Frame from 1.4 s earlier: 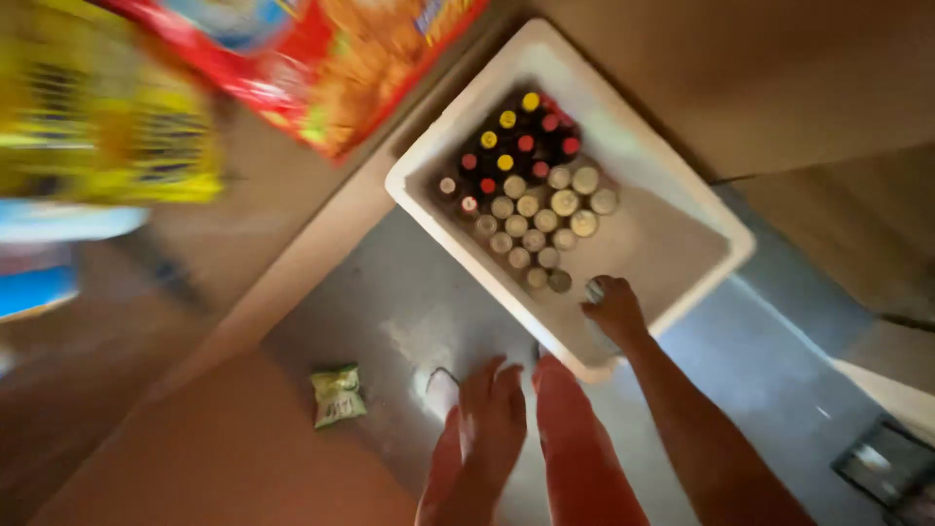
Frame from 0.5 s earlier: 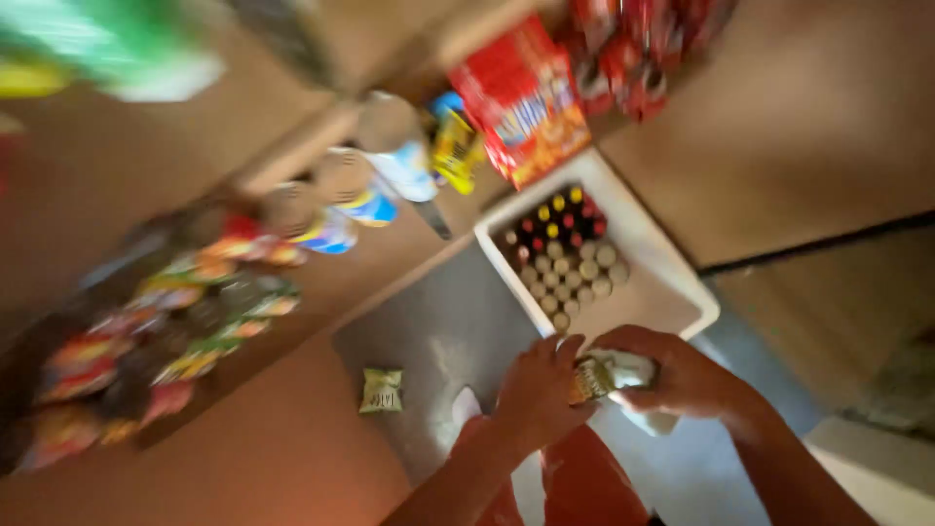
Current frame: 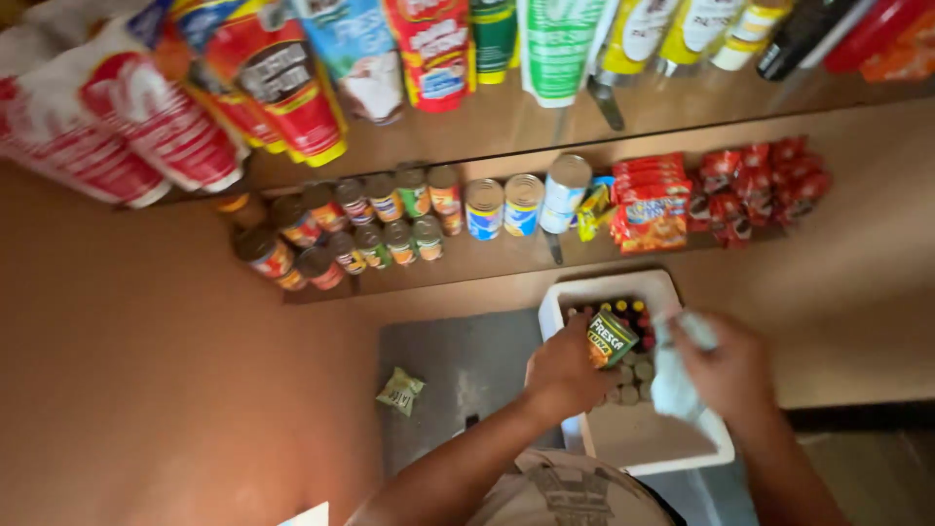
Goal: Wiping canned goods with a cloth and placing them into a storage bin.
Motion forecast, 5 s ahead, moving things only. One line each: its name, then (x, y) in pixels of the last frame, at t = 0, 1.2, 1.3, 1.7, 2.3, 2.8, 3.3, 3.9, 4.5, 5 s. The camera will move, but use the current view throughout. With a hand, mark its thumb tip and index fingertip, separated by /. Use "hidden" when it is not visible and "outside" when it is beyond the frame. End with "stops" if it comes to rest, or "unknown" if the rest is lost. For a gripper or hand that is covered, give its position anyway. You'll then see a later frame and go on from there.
light blue cloth: (678, 368) (594, 328) (553, 319) (562, 319) (559, 351) (558, 319) (526, 314) (522, 329) (476, 265) (476, 272)
green-label tuna can: (609, 338) (560, 314) (554, 311) (530, 301) (545, 317) (525, 317) (513, 335) (491, 289) (454, 228) (459, 227)
left hand: (618, 372)/(589, 317) (556, 281)/(563, 281) (549, 298)/(564, 304) (526, 282)/(549, 285) (550, 346)/(532, 285) (541, 339)/(511, 292) (532, 337)/(512, 289) (490, 314)/(466, 277) (407, 269)/(414, 235) (412, 274)/(419, 249)
right hand: (673, 327)/(675, 319) (610, 284)/(591, 261) (537, 324)/(544, 298) (563, 281)/(565, 271) (540, 305)/(547, 293) (555, 298)/(554, 271) (533, 352)/(516, 309) (484, 309)/(499, 272) (453, 239)/(452, 200) (449, 244)/(470, 219)

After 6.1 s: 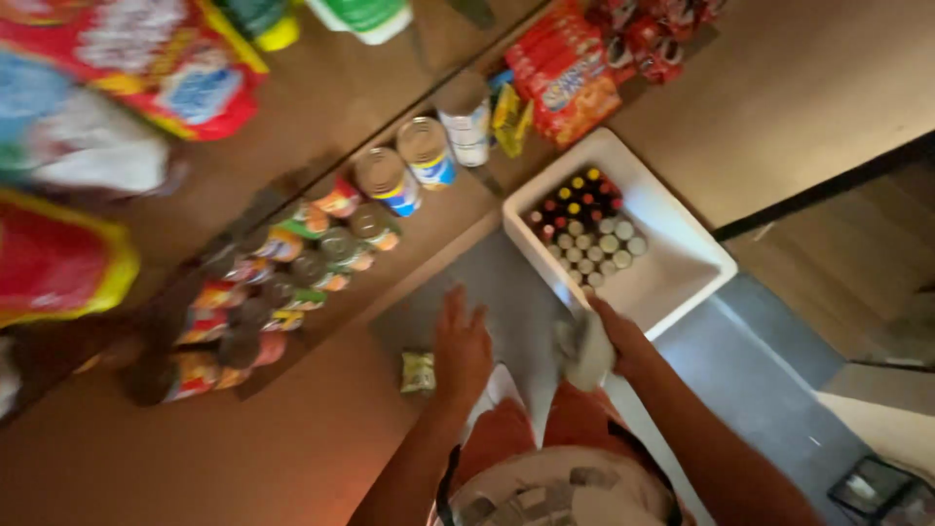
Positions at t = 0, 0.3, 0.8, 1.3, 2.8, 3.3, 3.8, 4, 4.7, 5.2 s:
light blue cloth: (584, 351) (672, 381) (615, 266) hidden (629, 340) (602, 348) (601, 332) (618, 315) (591, 360) (599, 333)
orange-yellow label can: hidden hidden (607, 261) (612, 268) (587, 323) (567, 337) (548, 310) (586, 341) (534, 327) (535, 307)
left hand: (480, 331)/(481, 308) (553, 340)/(554, 331) (580, 341)/(574, 324) (574, 345)/(568, 329) (591, 301)/(562, 267) (542, 305)/(571, 281) (559, 291)/(558, 259) (569, 315)/(540, 265) (520, 289)/(569, 287) (532, 291)/(539, 280)
right hand: (589, 295)/(579, 309) (677, 342)/(669, 336) (617, 277)/(616, 259) (616, 279)/(619, 261) (626, 312)/(593, 262) (591, 366)/(575, 324) (589, 311)/(565, 254) (604, 281)/(562, 265) (601, 322)/(585, 277) (611, 275)/(593, 262)

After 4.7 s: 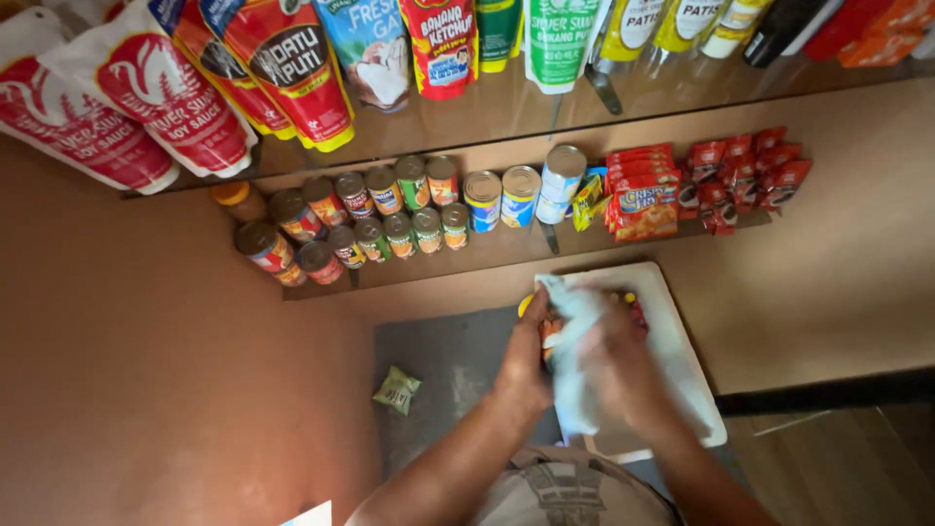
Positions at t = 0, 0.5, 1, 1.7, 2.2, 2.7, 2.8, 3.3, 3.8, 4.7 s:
light blue cloth: (574, 351) (587, 347) (584, 335) (636, 334) (577, 354) (577, 343) (586, 344) (577, 338) (566, 351) (486, 334)
orange-yellow label can: (541, 321) (548, 306) (571, 298) (594, 358) (562, 353) (546, 336) (545, 334) (532, 323) (521, 328) (410, 305)
left hand: (544, 288)/(579, 304) (553, 290)/(559, 291) (557, 297)/(571, 290) (608, 341)/(611, 330) (557, 314)/(587, 313) (541, 304)/(561, 306) (527, 304)/(534, 314) (530, 297)/(515, 316) (516, 302)/(507, 323) (438, 313)/(398, 293)
right hand: (595, 320)/(597, 292) (615, 301)/(605, 296) (585, 305)/(587, 272) (635, 285)/(637, 284) (568, 357)/(576, 321) (574, 323)/(589, 307) (586, 315)/(599, 305) (574, 303)/(584, 298) (567, 311)/(569, 315) (465, 329)/(450, 284)

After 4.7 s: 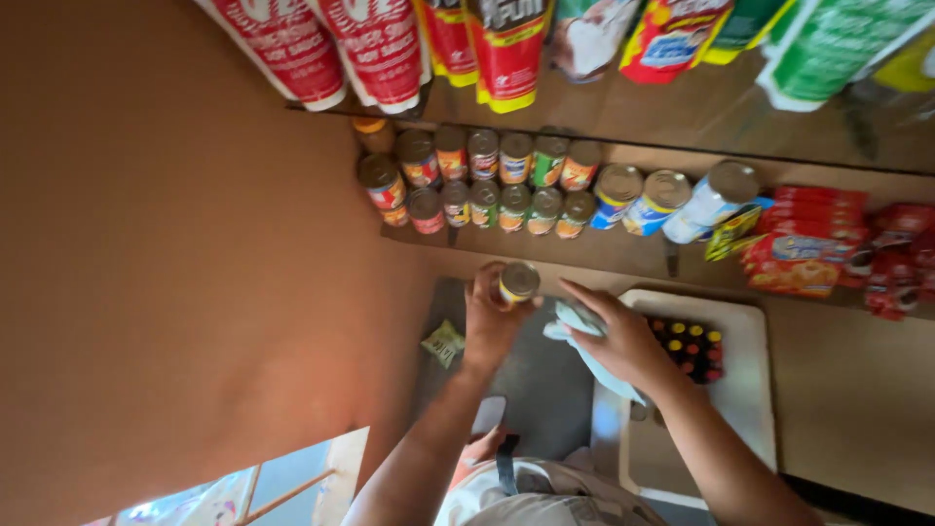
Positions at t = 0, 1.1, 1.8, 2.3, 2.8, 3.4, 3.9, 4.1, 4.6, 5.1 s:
light blue cloth: (587, 343) (543, 311) (661, 500) (688, 457) (667, 408) (713, 431) (859, 433) (757, 385) (751, 411) (702, 337)
orange-yellow label can: (514, 285) (411, 176) (419, 179) stops
wide red-label pull-tab can: hidden (670, 412) (670, 412) (670, 412) (674, 413) (693, 414) (717, 400) (720, 396) (729, 385) (675, 301)
left hand: (539, 302)/(505, 268) (432, 185)/(393, 174) (608, 351)/(596, 321) (610, 417)/(609, 395) unknown
right hand: (566, 330)/(566, 279) (524, 295)/(532, 277) (672, 466)/(679, 463) (697, 440)/(705, 447) (668, 396)/(684, 408) (696, 417)/(718, 409) (818, 421)/(836, 383) (719, 393)/(736, 357) (738, 380)/(708, 328) (770, 328)/(741, 301)

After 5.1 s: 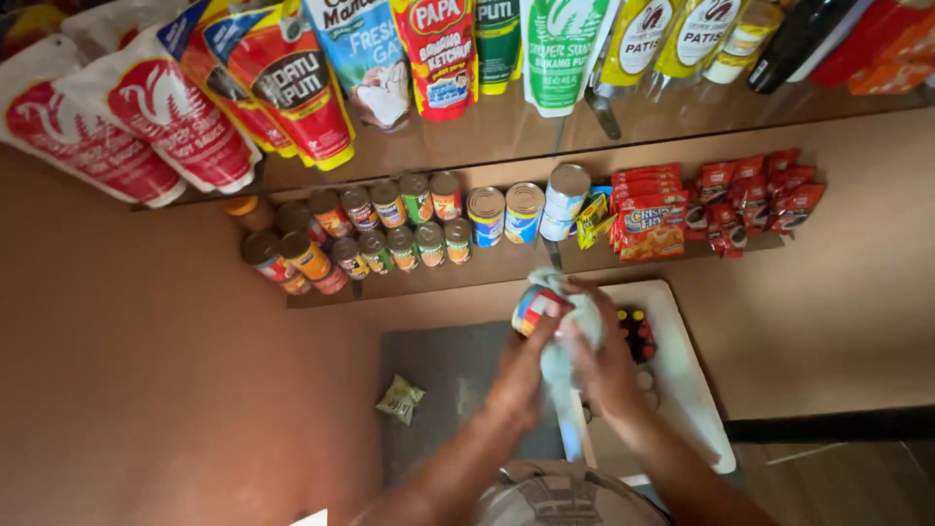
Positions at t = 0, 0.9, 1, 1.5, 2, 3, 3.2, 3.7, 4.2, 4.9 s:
light blue cloth: (567, 336) (571, 312) (586, 340) (598, 363) (577, 415) (605, 377) (528, 333) (582, 361) (566, 380) (609, 323)
wide red-label pull-tab can: (541, 311) (553, 327) (561, 337) (579, 315) (584, 363) (568, 350) (585, 365) (548, 334) (538, 317) (543, 326)
left hand: (549, 312)/(553, 308) (577, 371)/(551, 299) (571, 372)/(548, 297) (584, 367)/(551, 289) (614, 400)/(586, 323) (600, 394)/(554, 314) (603, 403)/(564, 321) (560, 342)/(509, 314) (531, 312)/(511, 305) (549, 336)/(522, 307)
right hand: (611, 312)/(588, 295) (590, 317)/(582, 306) (587, 309)/(573, 299) (615, 304)/(585, 304) (601, 325)/(576, 321) (606, 318)/(581, 321) (599, 327)/(579, 326) (606, 320)/(577, 320) (585, 351)/(574, 348) (620, 337)/(607, 320)

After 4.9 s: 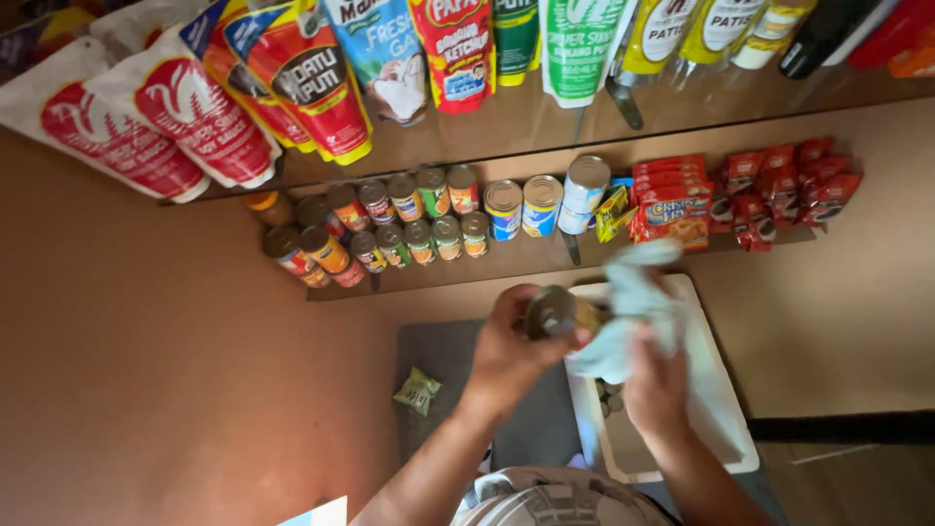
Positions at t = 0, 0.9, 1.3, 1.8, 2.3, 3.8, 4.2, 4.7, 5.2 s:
light blue cloth: (631, 314) (418, 298) (348, 190) (338, 187) hidden (332, 273) (321, 269) (320, 263) (364, 255)
wide red-label pull-tab can: (562, 317) (380, 320) (306, 213) (304, 204) (304, 210) (315, 218) (318, 220) (322, 223) (326, 226)
left hand: (570, 327)/(542, 297) (392, 338)/(351, 303) (315, 231)/(287, 209) (304, 213)/(284, 206) (293, 216)/(284, 207) (302, 217)/(291, 218) (311, 215)/(292, 221) (288, 201)/(271, 185) (329, 245)/(305, 215)
right hand: (642, 328)/(629, 311) (420, 308)/(386, 276) (347, 203)/(339, 186) (352, 193)/(341, 182) (346, 200)/(323, 191) (345, 270)/(308, 241) (335, 269)/(307, 239) (331, 262)/(304, 235) (354, 266)/(351, 210)

